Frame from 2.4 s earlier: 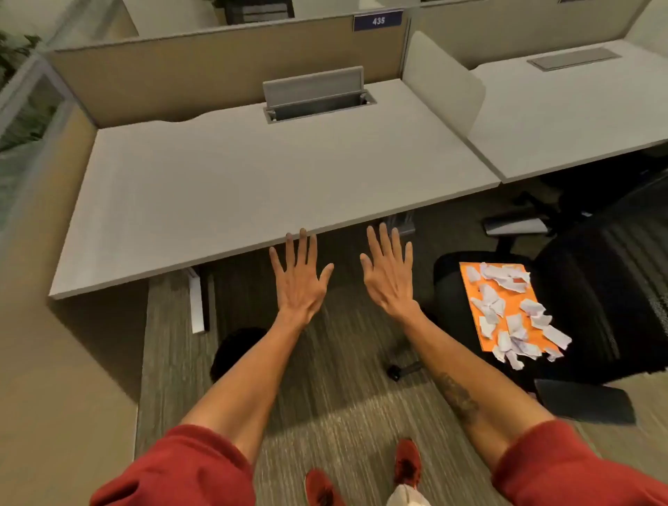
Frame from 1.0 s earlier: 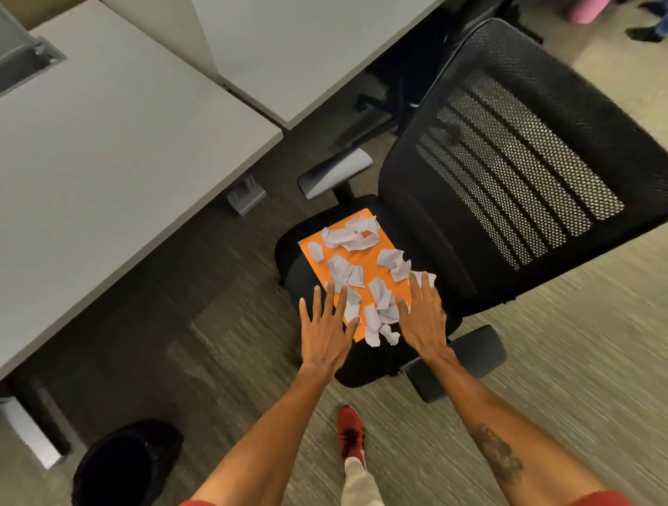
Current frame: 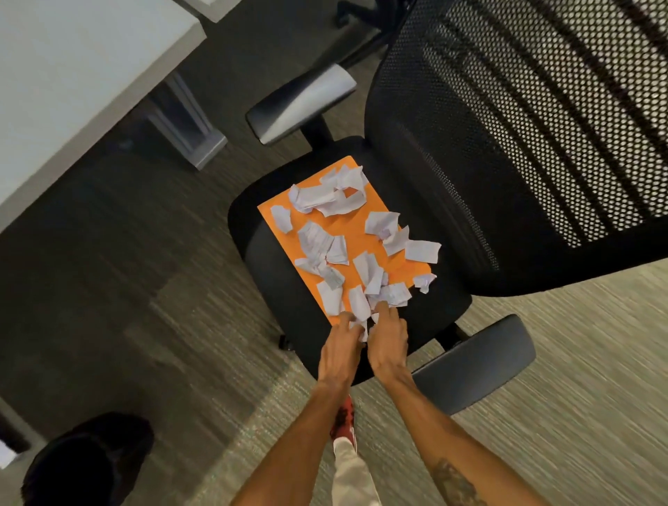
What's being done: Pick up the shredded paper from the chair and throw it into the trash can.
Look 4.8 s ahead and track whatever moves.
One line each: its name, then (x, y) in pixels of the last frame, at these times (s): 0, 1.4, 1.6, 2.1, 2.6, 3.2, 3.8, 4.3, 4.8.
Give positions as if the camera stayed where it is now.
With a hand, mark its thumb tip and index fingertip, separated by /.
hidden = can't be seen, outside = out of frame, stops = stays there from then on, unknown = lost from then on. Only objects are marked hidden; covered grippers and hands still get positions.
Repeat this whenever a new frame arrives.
bunch of white paper scraps: (316, 250) (316, 250) (316, 250) (313, 241) (255, 281) (289, 230) (276, 293) (275, 336) (135, 460)
bunch of white paper scraps: (363, 306) (333, 275) (332, 271) (332, 277) (336, 249) (331, 262) (319, 268) (299, 294) (144, 419)
left hand: (361, 341)/(364, 330) (313, 310)/(308, 323) (296, 293)/(292, 309) (315, 239)/(311, 245) (256, 270)/(250, 273) (296, 234)/(283, 216) (267, 274)/(269, 274) (238, 328)/(248, 327) (46, 499)/(66, 494)
right hand: (377, 322)/(377, 309) (336, 271)/(336, 272) (325, 267)/(331, 272) (326, 279)/(328, 271) (330, 271)/(326, 249) (326, 268)/(324, 256) (320, 268)/(321, 263) (275, 311)/(274, 307) (75, 475)/(76, 466)

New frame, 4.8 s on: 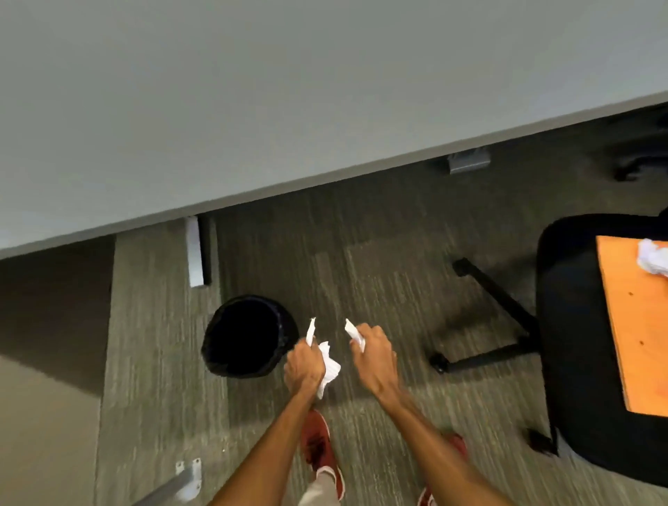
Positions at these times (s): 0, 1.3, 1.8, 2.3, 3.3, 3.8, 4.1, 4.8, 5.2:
bunch of white paper scraps: (324, 359) (242, 346) (255, 330) stops
bunch of white paper scraps: (355, 334) (259, 327) (264, 328) stops
bunch of white paper scraps: outside outside outside outside outside outside outside (645, 356) outside
left hand: (310, 338)/(309, 345) (206, 319)/(207, 328) (225, 322)/(218, 318) (321, 300)/(305, 273) outside outside outside outside/(651, 369) outside
right hand: (357, 339)/(355, 333) (216, 329)/(229, 312) (233, 326)/(241, 303) (332, 305)/(338, 271) outside outside outside outside outside

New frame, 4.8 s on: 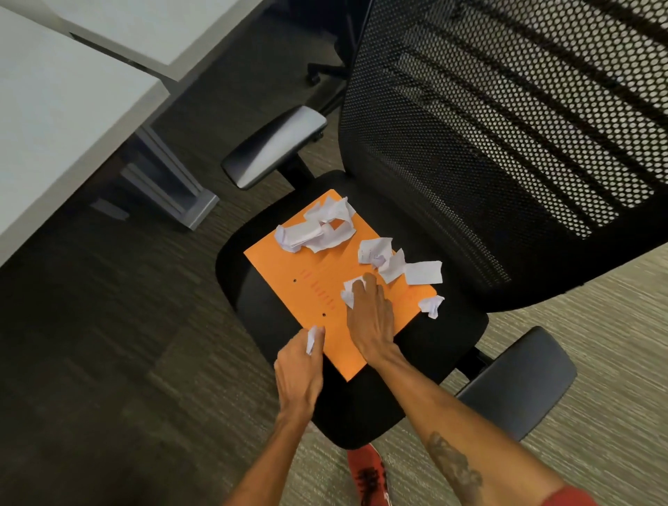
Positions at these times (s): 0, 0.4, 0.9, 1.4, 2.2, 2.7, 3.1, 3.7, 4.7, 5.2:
bunch of white paper scraps: (312, 340) (360, 274) (396, 279) (355, 341) (380, 268) (353, 329) (298, 370) (150, 485) outside outside
bunch of white paper scraps: (353, 292) (390, 298) (438, 305) (421, 282) (412, 291) (376, 252) (360, 271) (207, 403) outside outside
left hand: (319, 326)/(316, 352) (360, 276)/(359, 262) (399, 284)/(389, 273) (362, 337)/(356, 345) (390, 279)/(377, 258) (356, 326)/(346, 344) (297, 361)/(292, 384) (134, 478)/(157, 485) outside outside
right hand: (352, 303)/(354, 283) (360, 330)/(359, 313) (423, 310)/(439, 301) (422, 296)/(428, 282) (406, 301)/(415, 285) (384, 266)/(382, 240) (359, 278)/(363, 262) (183, 416)/(205, 394) outside outside

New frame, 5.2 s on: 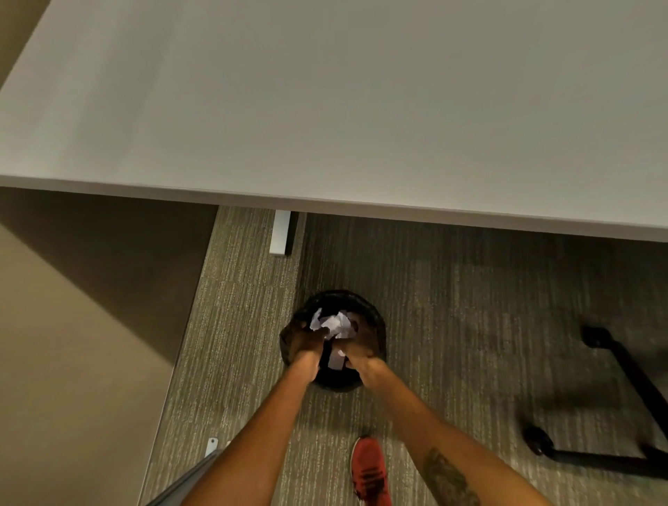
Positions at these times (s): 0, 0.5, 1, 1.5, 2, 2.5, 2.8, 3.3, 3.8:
bunch of white paper scraps: (317, 322) (341, 341) hidden hidden hidden hidden hidden hidden hidden
bunch of white paper scraps: (339, 330) (358, 344) hidden hidden hidden hidden hidden hidden hidden
left hand: (328, 326)/(313, 322) (340, 354)/(327, 351) (505, 386)/(473, 339) outside outside outside outside outside outside
right hand: (331, 345)/(348, 317) (361, 355)/(367, 329) (531, 403)/(541, 355) outside outside outside outside outside outside

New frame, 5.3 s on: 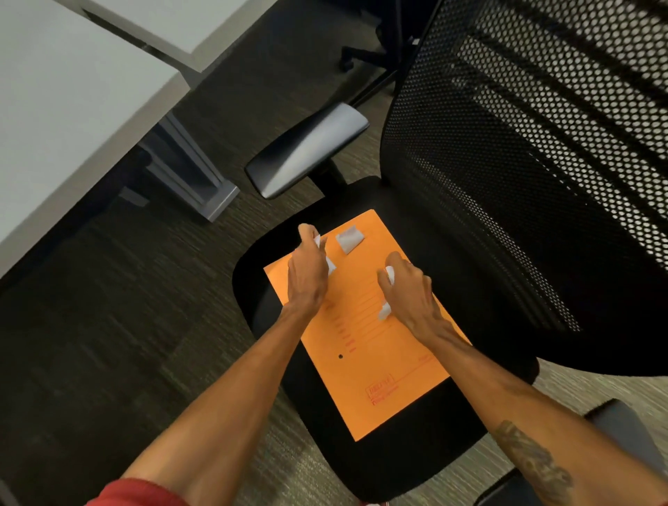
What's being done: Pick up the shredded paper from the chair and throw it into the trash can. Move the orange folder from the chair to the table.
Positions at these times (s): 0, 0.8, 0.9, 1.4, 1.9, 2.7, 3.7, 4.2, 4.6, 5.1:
bunch of white paper scraps: (325, 256) (328, 273) (301, 297) (142, 415) outside outside outside hidden hidden hidden
bunch of white paper scraps: (388, 292) (373, 325) (341, 331) (171, 416) outside outside outside hidden hidden hidden
left hand: (323, 233)/(318, 241) (326, 276)/(320, 278) (302, 298)/(296, 303) (129, 430)/(128, 430) outside outside outside outside (89, 467)/(68, 438) (279, 366)/(257, 338)
right hand: (381, 272)/(389, 275) (366, 319)/(356, 310) (338, 323)/(327, 311) (150, 414)/(152, 402) outside outside outside outside (120, 463)/(95, 416) (323, 361)/(319, 311)

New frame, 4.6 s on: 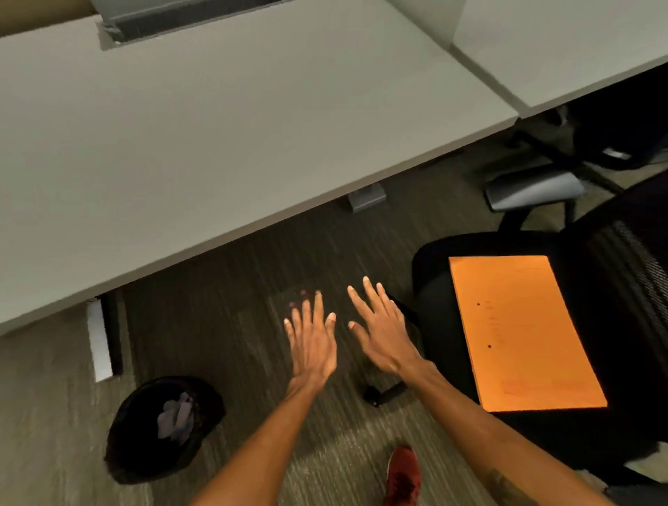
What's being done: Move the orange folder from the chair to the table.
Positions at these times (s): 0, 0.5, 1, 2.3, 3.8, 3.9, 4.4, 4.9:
orange folder: (523, 330) (523, 330) (523, 330) (516, 339) (219, 162) (156, 149) (4, 141) outside
left hand: (336, 314)/(322, 292) (475, 321)/(456, 297) (491, 332)/(473, 333) (467, 342)/(474, 335) (43, 207)/(57, 192) outside outside outside
right hand: (358, 322)/(360, 285) (501, 335)/(515, 300) (574, 362)/(592, 338) (582, 383)/(587, 371) (289, 193)/(300, 155) (226, 180)/(238, 140) (34, 138)/(74, 115) (34, 77)/(45, 60)

